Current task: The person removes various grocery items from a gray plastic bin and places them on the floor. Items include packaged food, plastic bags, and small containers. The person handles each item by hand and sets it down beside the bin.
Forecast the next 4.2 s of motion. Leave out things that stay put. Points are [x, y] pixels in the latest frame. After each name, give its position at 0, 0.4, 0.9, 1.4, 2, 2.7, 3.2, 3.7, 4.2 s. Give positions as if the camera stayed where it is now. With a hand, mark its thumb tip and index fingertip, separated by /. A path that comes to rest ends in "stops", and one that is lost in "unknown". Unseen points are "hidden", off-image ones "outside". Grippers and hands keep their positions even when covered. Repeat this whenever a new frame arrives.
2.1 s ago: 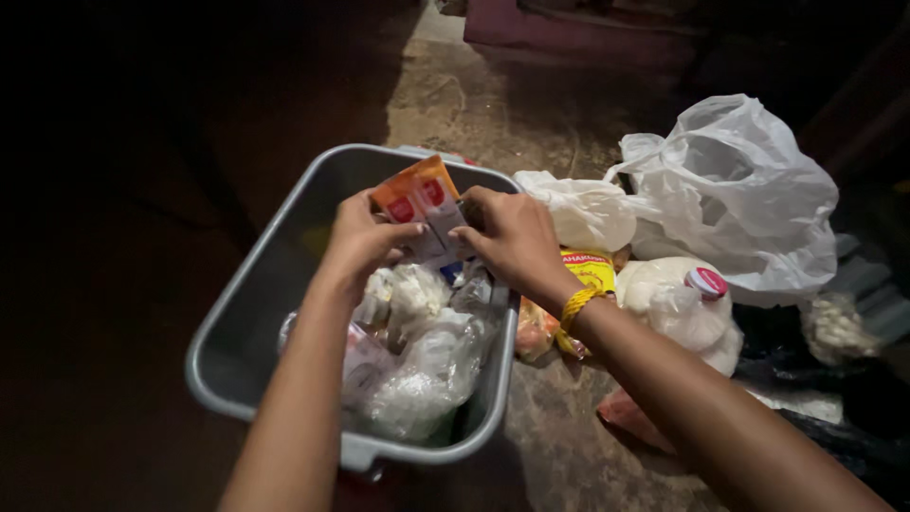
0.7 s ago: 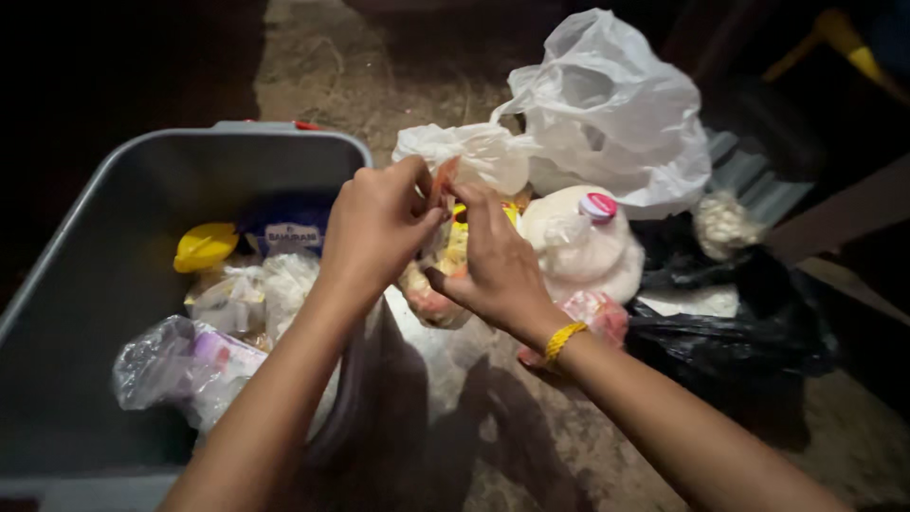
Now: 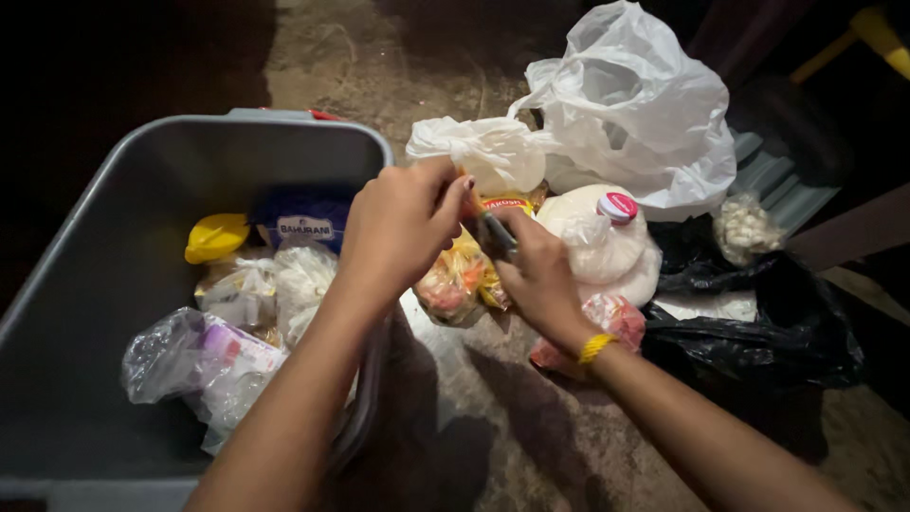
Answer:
small red, orange and gray sachet: [486, 228] [515, 257] [507, 215] [475, 216] stops
yellow plastic dumpling mold: [216, 238] [216, 238] [216, 238] [216, 238] [216, 238] [216, 238] [216, 238] [192, 227] [201, 231]
left hand: [469, 181]/[458, 196] [469, 190]/[450, 192] [462, 195]/[448, 198] [463, 187]/[447, 194] [275, 228]/[240, 198] [253, 258]/[250, 253] [241, 272]/[230, 264] [244, 234]/[220, 252] [253, 260]/[235, 225]
right hand: [498, 253]/[493, 218] [516, 274]/[523, 266] [541, 206]/[518, 219] [530, 208]/[532, 208] [472, 167]/[470, 149] [341, 264]/[318, 238] [338, 267]/[316, 237] [333, 263]/[312, 239] [330, 262]/[309, 230]

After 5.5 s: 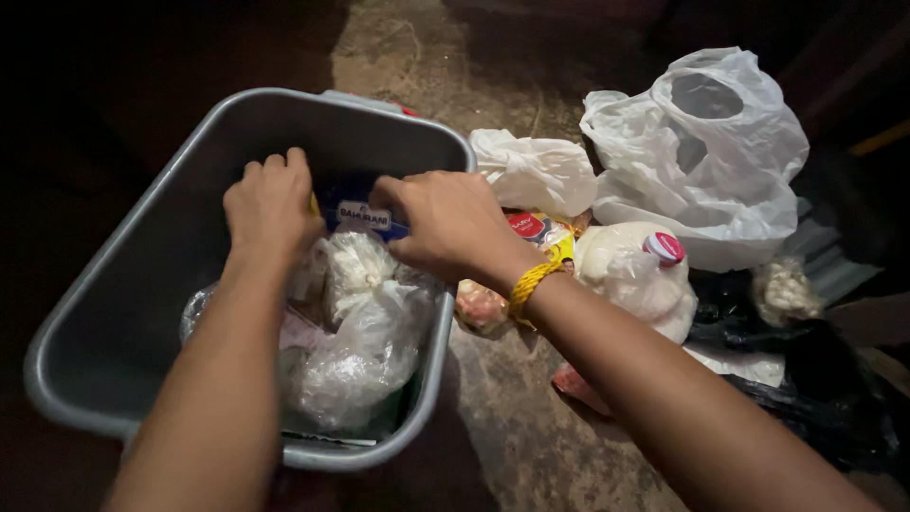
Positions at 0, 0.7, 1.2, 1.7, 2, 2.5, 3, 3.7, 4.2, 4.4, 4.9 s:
yellow plastic dumpling mold: [313, 203] [374, 166] [547, 221] [571, 258] [642, 234] [612, 260] [575, 228] [568, 231] stops
left hand: [309, 209]/[295, 169] [403, 184]/[344, 111] [550, 263]/[540, 154] [574, 291]/[545, 181] [560, 315]/[553, 237] [546, 351]/[523, 319] [553, 350]/[532, 324] [565, 214]/[580, 192] [352, 207]/[330, 173] [354, 218]/[345, 189] [369, 196]/[366, 184]
right hand: [398, 243]/[386, 203] [451, 236]/[464, 153] [544, 275]/[564, 168] [571, 298]/[567, 215] [609, 263]/[641, 184] [592, 263]/[631, 220] [569, 271]/[571, 223] [542, 243]/[548, 187] [433, 275]/[400, 245] [423, 283]/[388, 270] [398, 267]/[403, 258]

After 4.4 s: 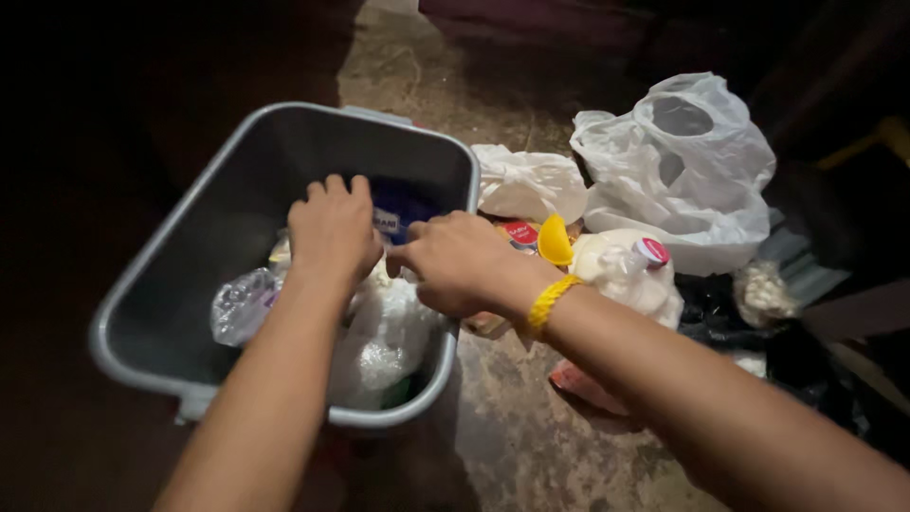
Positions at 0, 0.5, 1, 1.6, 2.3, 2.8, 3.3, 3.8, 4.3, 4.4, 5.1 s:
blue and white Bahurani packet: [394, 216] [394, 216] [394, 216] [394, 216] [374, 209] [383, 211] [429, 214] [443, 216] [424, 217] [421, 217] [389, 237]
left hand: [361, 224]/[353, 198] [374, 205]/[372, 194] [367, 220]/[368, 210] [336, 208]/[334, 204] [321, 209]/[323, 212] [351, 239]/[339, 227] [350, 270]/[339, 261] [368, 274]/[357, 273] [369, 257]/[358, 255] [367, 260]/[356, 258] [358, 269]/[360, 243]
right hand: [427, 282]/[394, 271] [404, 268]/[408, 260] [391, 263]/[392, 256] [383, 260]/[378, 248] [369, 256]/[381, 248] [368, 249]/[377, 241] [396, 252]/[379, 172] [402, 254]/[380, 196] [399, 237]/[385, 226] stops

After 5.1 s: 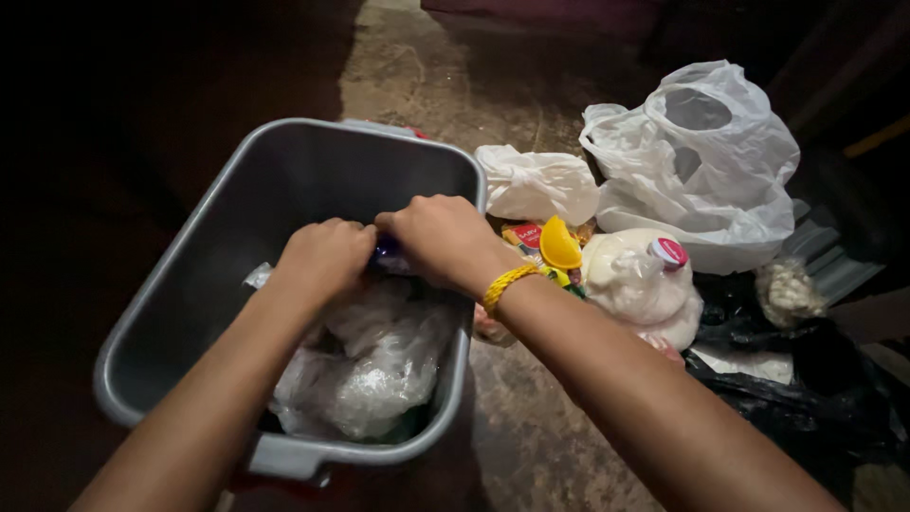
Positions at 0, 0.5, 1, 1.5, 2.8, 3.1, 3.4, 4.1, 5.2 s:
blue and white Bahurani packet: [385, 252] [376, 237] [381, 227] [396, 238] [540, 253] [576, 258] [601, 256] [682, 314] [580, 315]
left hand: [361, 276]/[363, 249] [353, 254]/[342, 247] [345, 232]/[351, 226] [367, 234]/[380, 207] [521, 283]/[525, 224] [574, 295]/[575, 235] [550, 250]/[575, 223] [592, 329]/[593, 293] [545, 366]/[546, 303]
right hand: [407, 245]/[389, 234] [391, 241]/[389, 201] [408, 248]/[385, 205] [427, 244]/[402, 203] [569, 246]/[562, 209] [601, 265]/[603, 219] [628, 277]/[629, 226] [708, 324]/[705, 281] [637, 315]/[633, 278]

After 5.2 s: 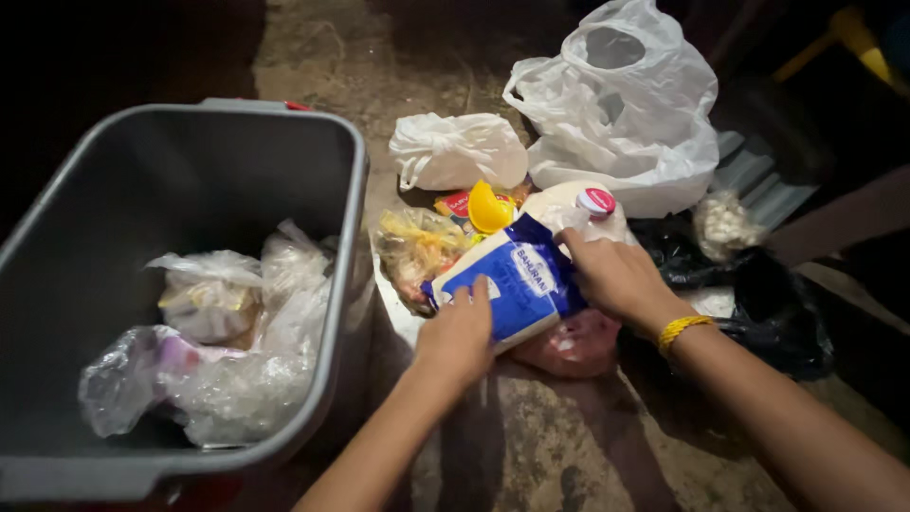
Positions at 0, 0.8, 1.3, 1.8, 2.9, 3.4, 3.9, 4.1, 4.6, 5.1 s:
blue and white Bahurani packet: [509, 284] [480, 303] stops
small clear bag of pale food pieces: [210, 296] [210, 296] [210, 296] [230, 331] [470, 191] [596, 222] [566, 247] [564, 251] [559, 260] [559, 260]
clear bag with purple packet: [154, 370] [154, 370] [154, 370] [154, 370] [154, 370] [154, 370] [154, 370] [154, 370] [154, 370] [169, 419]
left hand: [482, 342]/[475, 277] [291, 227]/[307, 196] [222, 290]/[225, 265] [233, 324]/[241, 297] [448, 221]/[474, 188] [580, 290]/[590, 263] [546, 326]/[546, 304] [506, 293]/[516, 270] [187, 282]/[183, 275] [185, 377]/[201, 352]
right hand: [568, 276]/[561, 238] [349, 197]/[334, 176] [294, 296]/[274, 272] [269, 298]/[267, 270] [454, 234]/[466, 135] [593, 267]/[615, 210] [567, 281]/[587, 226] [518, 237]/[529, 188] [310, 293]/[286, 258] [301, 304]/[311, 285]

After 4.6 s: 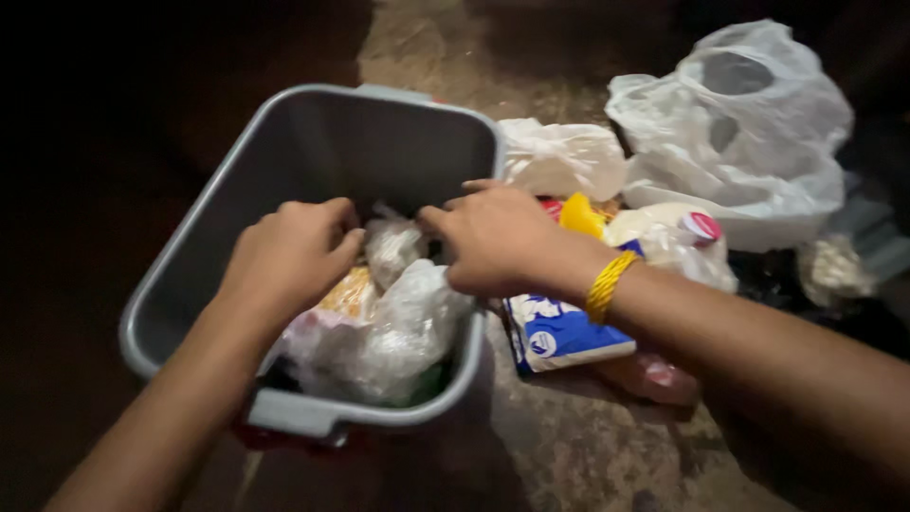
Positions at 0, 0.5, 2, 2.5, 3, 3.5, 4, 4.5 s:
clear bag with purple packet: [316, 341] [315, 360] [381, 240] [584, 141] [782, 216] [787, 321] [791, 360] [791, 360]
left hand: [356, 241]/[350, 235] [325, 325]/[335, 306] [337, 171]/[339, 156] [527, 52]/[527, 52] [719, 147]/[726, 150] [803, 269]/[805, 274] [792, 287]/[799, 242] [727, 254]/[749, 191]
right hand: [459, 269]/[437, 233] [443, 278]/[450, 262] [476, 220]/[465, 189] [634, 241]/[616, 242] [792, 265]/[762, 243] [786, 390]/[771, 382] [826, 385]/[809, 377] [778, 303]/[765, 299]

